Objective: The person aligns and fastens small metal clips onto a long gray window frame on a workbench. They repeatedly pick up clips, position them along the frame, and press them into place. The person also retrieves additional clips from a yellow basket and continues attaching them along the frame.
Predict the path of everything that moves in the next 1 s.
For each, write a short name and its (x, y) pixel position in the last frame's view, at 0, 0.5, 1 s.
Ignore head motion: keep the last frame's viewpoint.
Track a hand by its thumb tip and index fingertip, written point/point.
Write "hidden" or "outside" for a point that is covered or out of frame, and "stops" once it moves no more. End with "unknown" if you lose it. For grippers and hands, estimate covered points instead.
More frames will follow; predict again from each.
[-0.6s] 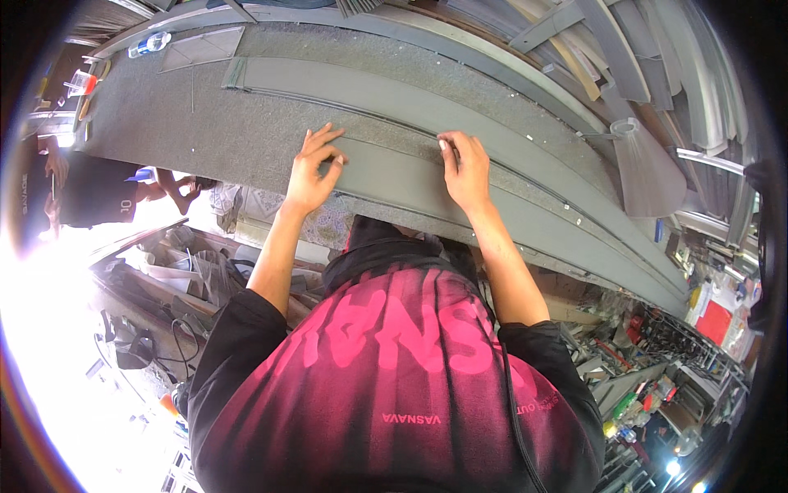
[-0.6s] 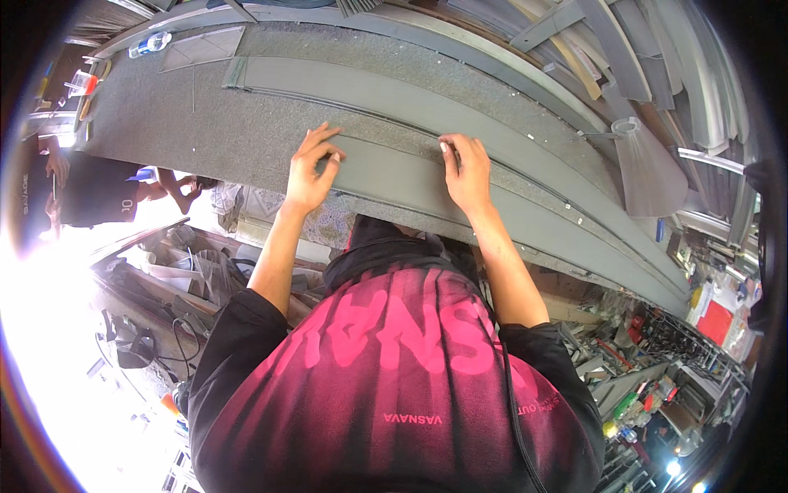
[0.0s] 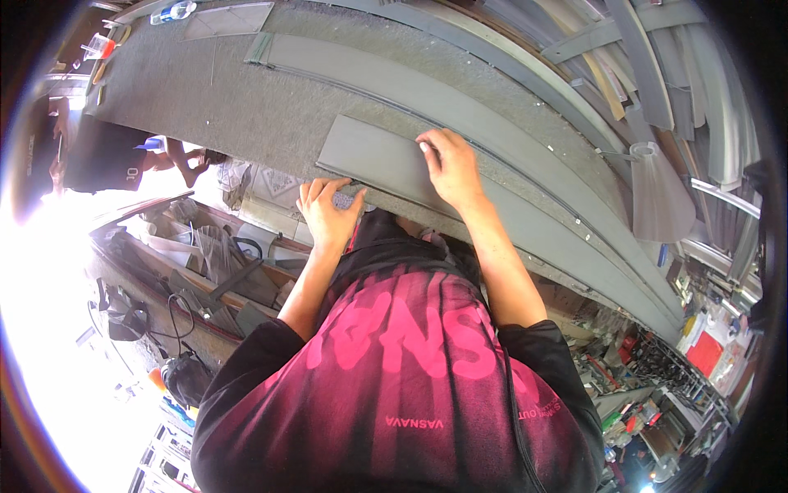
thin gray cord: hidden (367, 192) (380, 222)
left hand: (359, 192)/(348, 184) (352, 193)/(347, 186) (351, 225)/(349, 217)
right hand: (425, 145)/(423, 141) (416, 123)/(418, 122) (403, 143)/(403, 144)

